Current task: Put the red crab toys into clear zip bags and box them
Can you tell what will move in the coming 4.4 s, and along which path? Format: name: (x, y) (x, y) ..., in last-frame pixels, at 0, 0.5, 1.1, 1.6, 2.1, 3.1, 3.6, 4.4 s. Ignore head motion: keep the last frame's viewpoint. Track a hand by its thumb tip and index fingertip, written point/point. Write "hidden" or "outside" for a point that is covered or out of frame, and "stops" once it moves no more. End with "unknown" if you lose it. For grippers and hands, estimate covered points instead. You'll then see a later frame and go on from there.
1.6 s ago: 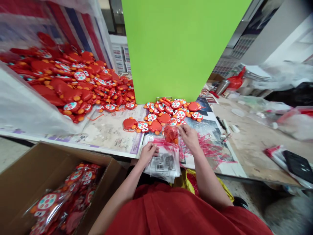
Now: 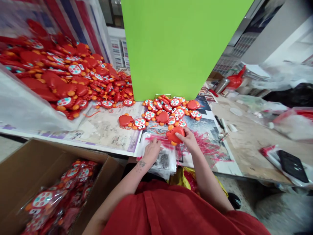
red crab toy: (176, 134) (175, 145) (165, 151) (165, 147) (164, 152) (163, 159) stops
left hand: (161, 148)/(160, 146) (161, 149)/(164, 145) (163, 148)/(162, 148) (162, 146)/(161, 147) (159, 140)/(156, 135) (159, 145)/(160, 139) stops
right hand: (176, 133)/(176, 129) (177, 139)/(174, 136) (157, 137)/(157, 143) (171, 143)/(166, 140) (173, 137)/(169, 131) (159, 140)/(155, 133) stops

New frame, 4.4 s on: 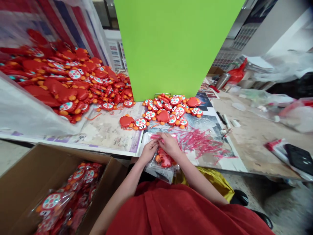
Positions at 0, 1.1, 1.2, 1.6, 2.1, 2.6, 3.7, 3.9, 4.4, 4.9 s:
thin pink plastic strip: hidden hidden hidden hidden hidden (161, 143) (188, 138) (180, 143) (190, 137) hidden
left hand: (160, 145)/(161, 140) (160, 146)/(161, 141) (160, 146)/(161, 141) (160, 146)/(161, 140) (160, 146)/(161, 141) (160, 146)/(161, 140) (163, 146)/(161, 144) stops
right hand: (160, 141)/(156, 135) (159, 142)/(162, 141) (160, 141)/(162, 141) (162, 139)/(163, 140) (160, 141)/(160, 141) (163, 139)/(162, 140) (193, 139)/(190, 138) (181, 140)/(180, 142) (191, 138)/(190, 138) (174, 143)/(174, 143)

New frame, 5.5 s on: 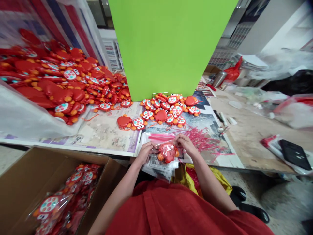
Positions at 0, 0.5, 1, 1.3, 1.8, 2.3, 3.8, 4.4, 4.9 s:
red crab toy: (167, 152) (174, 135) (34, 208) (47, 206) stops
clear plastic bag: (167, 153) (174, 134) (36, 209) (48, 208) stops
red crab toy: (170, 118) (170, 118) (170, 118) (170, 118) (172, 124) (166, 137) (165, 155) (165, 157) (164, 159)
clear plastic bag: hidden (161, 159) (161, 159) (161, 159) (162, 157) (165, 156) (164, 153) (164, 158) (163, 160)
left hand: (155, 145)/(155, 149) (159, 146)/(160, 147) (159, 145)/(160, 149) (160, 147)/(160, 151) (161, 147)/(161, 146) (164, 148)/(163, 147) (158, 141)/(157, 142) (160, 143)/(159, 143) (158, 145)/(159, 145)
right hand: (176, 139)/(176, 141) (180, 126)/(181, 129) (146, 125)/(142, 116) (165, 124)/(167, 114) (171, 126)/(171, 122) (167, 136)/(166, 129) (170, 136)/(166, 131) (164, 139)/(160, 134) (155, 141)/(150, 137)

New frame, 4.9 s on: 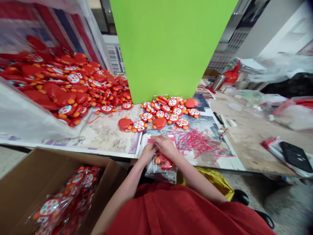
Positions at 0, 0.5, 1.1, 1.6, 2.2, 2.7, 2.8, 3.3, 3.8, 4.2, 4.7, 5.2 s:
red crab toy: (165, 161) (165, 161) (166, 159) (166, 159) (166, 159) (167, 159) (167, 158) (167, 157) (168, 157) (167, 156) (174, 118) (11, 233)
clear plastic bag: (164, 162) (164, 162) (165, 160) (166, 160) (165, 159) (166, 159) (166, 158) (166, 158) (167, 157) (167, 156) (175, 118) (13, 232)
thin pink plastic strip: hidden (159, 143) (192, 138) (180, 141) (179, 142) (195, 135) (197, 138) hidden hidden hidden hidden hidden
right hand: (156, 143)/(151, 138) (160, 141)/(155, 138) (199, 136)/(198, 135) (182, 137)/(178, 136) (180, 140)/(178, 138) (197, 128)/(201, 124) (202, 130)/(210, 120) (171, 143)/(171, 145) (176, 145)/(173, 144) (176, 142)/(176, 146) (170, 125)/(168, 125) (121, 133)/(119, 123)

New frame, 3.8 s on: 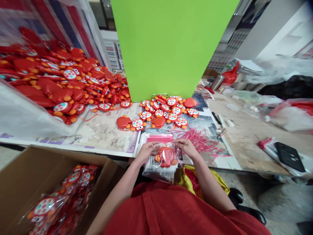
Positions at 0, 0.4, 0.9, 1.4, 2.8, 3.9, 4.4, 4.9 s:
red crab toy: (166, 156) (166, 156) (175, 117) (10, 232) (47, 204) stops
clear plastic bag: (166, 157) (166, 156) (175, 117) (11, 232) (48, 205) stops
red crab toy: (137, 123) (137, 123) (137, 123) (136, 123) (168, 133) (166, 144) (164, 148) (164, 151)
left hand: (158, 146)/(159, 144) (156, 144)/(156, 148) (158, 144)/(155, 150) (157, 143)/(157, 147) (163, 145)/(163, 145) stops
right hand: (175, 144)/(172, 143) (174, 142)/(174, 146) (169, 124)/(167, 125) (119, 132)/(117, 121) (169, 131)/(171, 124) (165, 138)/(163, 137) (168, 140)/(167, 139) (166, 139)/(164, 137)

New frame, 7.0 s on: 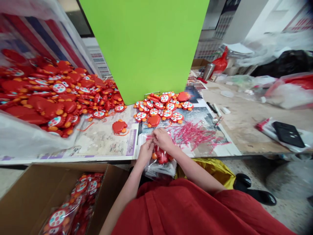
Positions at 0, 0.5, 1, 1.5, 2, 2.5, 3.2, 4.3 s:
right hand: (156, 136)/(152, 136) (157, 139)/(151, 134) (160, 134)/(156, 130) (153, 141)/(151, 140) (164, 130)/(160, 128) (156, 138)/(158, 139) (157, 138)/(157, 137) (152, 140)/(152, 138)

